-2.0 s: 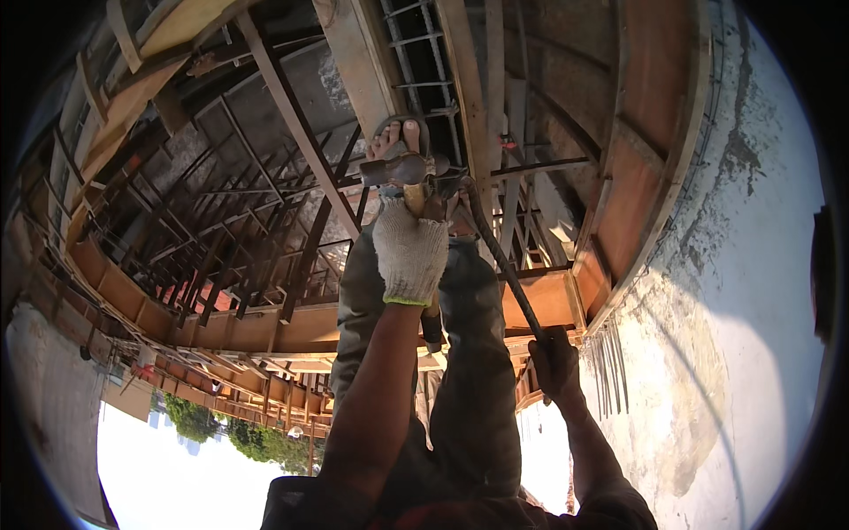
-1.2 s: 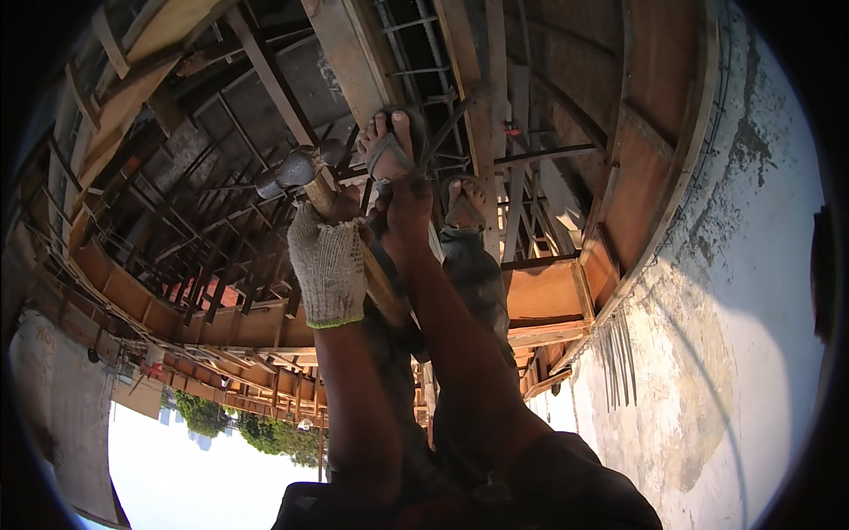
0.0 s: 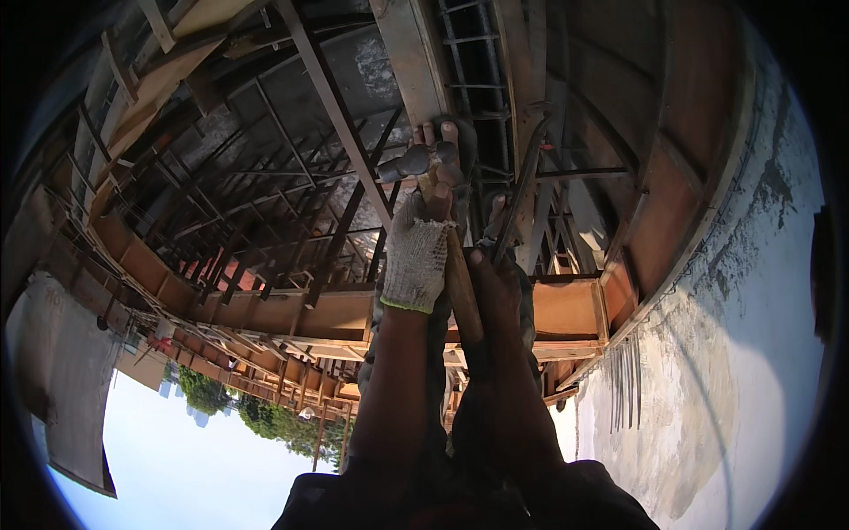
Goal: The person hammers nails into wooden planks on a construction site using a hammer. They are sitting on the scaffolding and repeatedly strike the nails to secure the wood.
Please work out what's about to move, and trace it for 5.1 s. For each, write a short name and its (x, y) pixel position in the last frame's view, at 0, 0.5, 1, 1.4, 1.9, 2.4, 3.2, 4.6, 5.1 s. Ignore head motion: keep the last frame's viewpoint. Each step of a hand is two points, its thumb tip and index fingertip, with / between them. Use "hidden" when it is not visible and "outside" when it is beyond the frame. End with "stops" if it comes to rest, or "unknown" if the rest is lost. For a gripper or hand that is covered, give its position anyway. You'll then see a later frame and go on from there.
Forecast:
wooden-handled hammer: (448, 241) (466, 255) (506, 256) (488, 251) (488, 249) (509, 267) (536, 250) (543, 232) (621, 223)
hooked steel crowbar: (517, 199) (518, 193) (546, 211) (488, 188) (466, 186) (514, 173) (498, 169) (493, 156) (488, 158)
left hand: (444, 185)/(449, 208) (448, 207)/(459, 220) (462, 242)/(465, 227) (504, 237)/(479, 246) (486, 235)/(468, 246) (525, 222)/(507, 221) (484, 204)/(471, 190) (468, 186)/(468, 178) (465, 181)/(461, 157)
right hand: (471, 256)/(468, 257) (471, 319)/(478, 294) (520, 256)/(514, 242) (476, 257)/(485, 233) (457, 268)/(473, 239) (525, 257)/(517, 243) (529, 253)/(533, 246) (533, 236)/(538, 230) (619, 219)/(651, 192)

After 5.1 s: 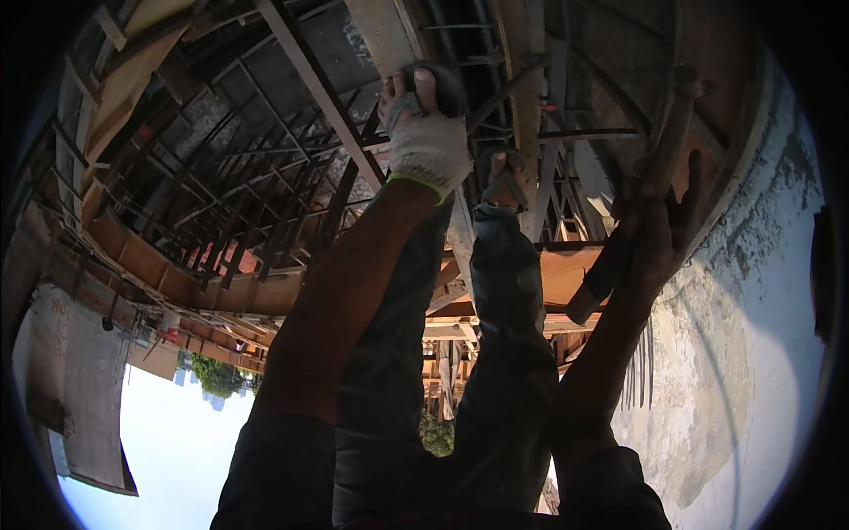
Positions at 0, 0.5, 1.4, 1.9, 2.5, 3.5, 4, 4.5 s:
wooden-handled hammer: (650, 192) (568, 162) (569, 179) (609, 218) (551, 203) (464, 227) (425, 167) (433, 158)
hooked steel crowbar: (483, 111) (490, 109) (493, 114) (564, 152) (533, 187) (536, 152) (574, 40) (591, 50)
left hand: (456, 139)/(450, 111) (454, 133)/(435, 81) (480, 169)/(466, 171) (579, 210)/(573, 208) (522, 266)/(505, 247) (464, 208)/(470, 200) (434, 145)/(428, 130) (419, 119)/(429, 108)
right hand: (649, 187)/(685, 156) (559, 155)/(583, 120) (558, 164)/(556, 157) (601, 213)/(602, 213) (547, 191)/(529, 192) (538, 163)/(524, 154) (586, 12)/(568, 15) (614, 32)/(595, 27)

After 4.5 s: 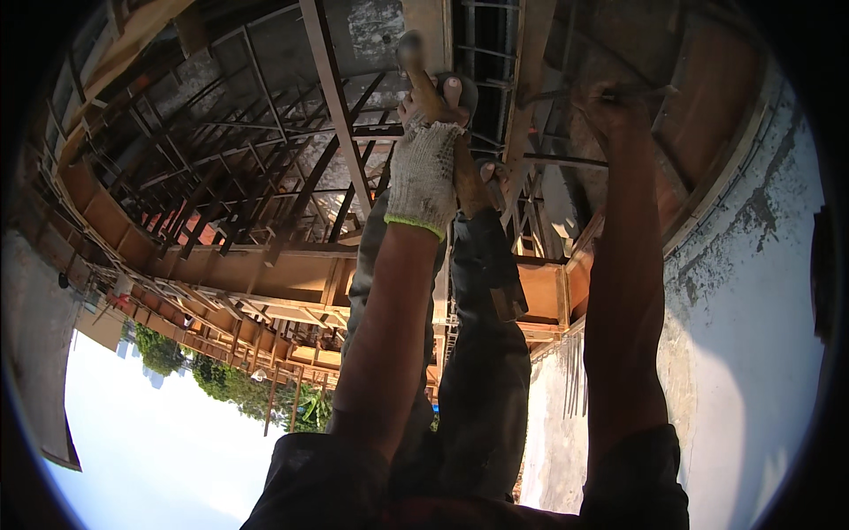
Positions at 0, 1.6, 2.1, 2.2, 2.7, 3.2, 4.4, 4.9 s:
wooden-handled hammer: (455, 156) (459, 142) (463, 135) (462, 124) (459, 126) (440, 137) (471, 191) (463, 185)
hooked steel crowbar: (594, 95) (550, 170) (523, 191) (526, 179) (552, 176) (541, 186) (510, 192) (505, 194)
left hand: (454, 122)/(460, 115) (448, 78)/(449, 83) (450, 73)/(452, 78) (448, 71)/(454, 75) (444, 59)/(449, 62) (427, 66)/(435, 80) (461, 89)/(492, 122) (450, 81)/(487, 118)
right hand: (619, 86)/(603, 77) (541, 213)/(546, 212) (511, 208)/(521, 202) (519, 215)/(533, 206) (550, 212)/(555, 219) (535, 227)/(537, 234) (488, 217)/(486, 229) (491, 212)/(490, 224)

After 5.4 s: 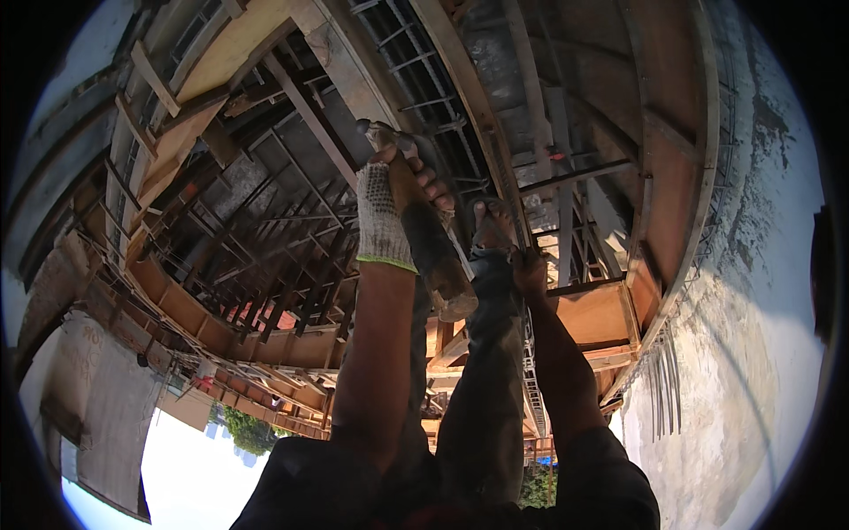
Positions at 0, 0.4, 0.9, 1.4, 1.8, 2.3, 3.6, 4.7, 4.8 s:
wooden-handled hammer: (414, 209) (412, 200) (437, 195) (462, 320) (373, 383) (191, 394) (280, 407) (152, 353) (121, 334)
hooked steel crowbar: (523, 225) (524, 228) (541, 282) (579, 367) (559, 405) (543, 385) hidden (676, 197) (658, 165)
left hand: (385, 147)/(413, 162) (394, 137)/(405, 153) (419, 135)/(428, 150) (472, 254)/(483, 243) (368, 349)/(367, 339) (169, 380)/(182, 370) (278, 405)/(286, 399) (157, 360)/(158, 354) (125, 344)/(126, 334)
right hand: (513, 248)/(520, 256) (521, 244)/(528, 252) (524, 302)/(533, 312) (592, 421)/(600, 434) (594, 462)/(610, 464) (580, 445)/(608, 429) unknown

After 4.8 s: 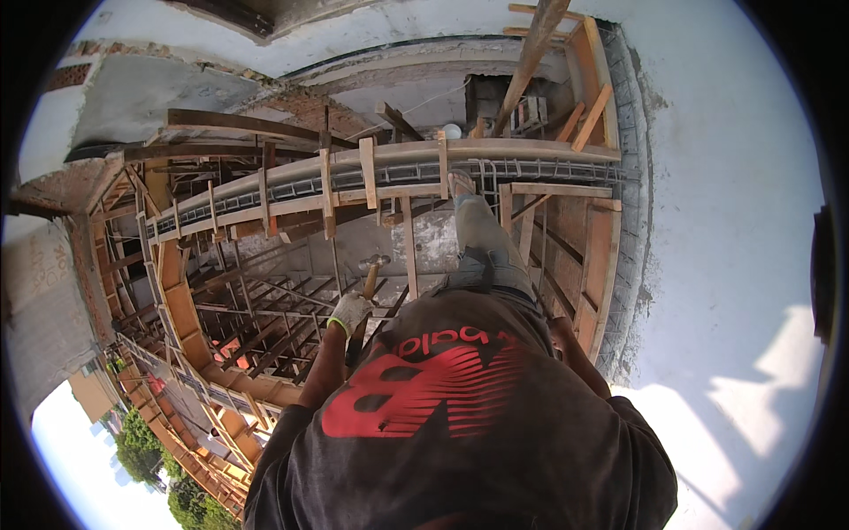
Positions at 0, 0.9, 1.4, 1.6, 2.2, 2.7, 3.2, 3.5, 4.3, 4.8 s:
wooden-handled hammer: (363, 305) (282, 165) (302, 67) (335, 62) (428, 100) (471, 153) (487, 205) (482, 198) (480, 201) (489, 197)
hooked steel crowbar: (551, 308) (512, 250) (355, 262) (345, 248) (365, 223) (326, 188) (322, 182) (320, 185) (314, 193) (328, 183)
left hand: (367, 310)/(367, 307) (282, 170)/(282, 169) (313, 72)/(312, 72) (344, 72)/(342, 69) (427, 116)/(427, 105) (465, 160)/(471, 153) (478, 210)/(485, 207) (474, 203)/(483, 202) (473, 206)/(483, 206) (481, 204)/(488, 205)
right hand: (542, 318)/(545, 324) (490, 257)/(486, 270) (343, 257)/(331, 261) (339, 244)/(326, 247) (356, 219)/(343, 220) (325, 178)/(317, 173) (332, 170)/(324, 163) (413, 200)/(407, 206) (344, 176)/(339, 171) (337, 171)/(331, 168)

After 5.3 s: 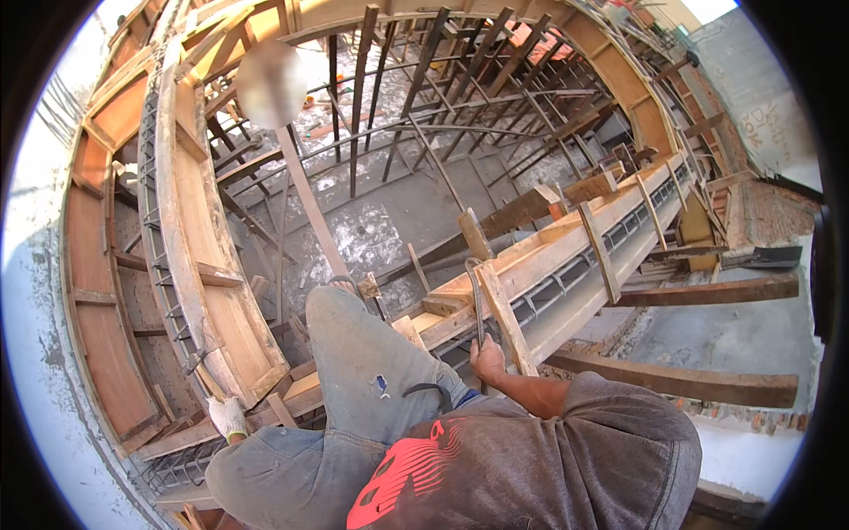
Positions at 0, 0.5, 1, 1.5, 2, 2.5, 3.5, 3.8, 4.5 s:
wooden-handled hammer: (225, 404) (223, 400) (226, 405) (222, 408) (224, 402) (214, 391) (252, 382) (324, 374) (371, 350)
hooked steel crowbar: (479, 318) (471, 322) (469, 320) (465, 320) (466, 324) (470, 314) (534, 309) (546, 318) (546, 318)
left hand: (229, 396)/(223, 399) (227, 394)/(222, 400) (229, 394)/(222, 401) (224, 395)/(221, 400) (224, 388)/(223, 392) (219, 379)/(216, 377) (244, 373)/(252, 355) (326, 364)/(331, 355) (339, 346)/(355, 358)
right hand: (471, 341)/(480, 342) (463, 346)/(468, 346) (462, 348)/(468, 347) (459, 347)/(465, 347) (460, 344)/(467, 342) (463, 334)/(469, 344) (529, 316)/(543, 307) (435, 312)/(437, 308) (385, 275)/(382, 283)

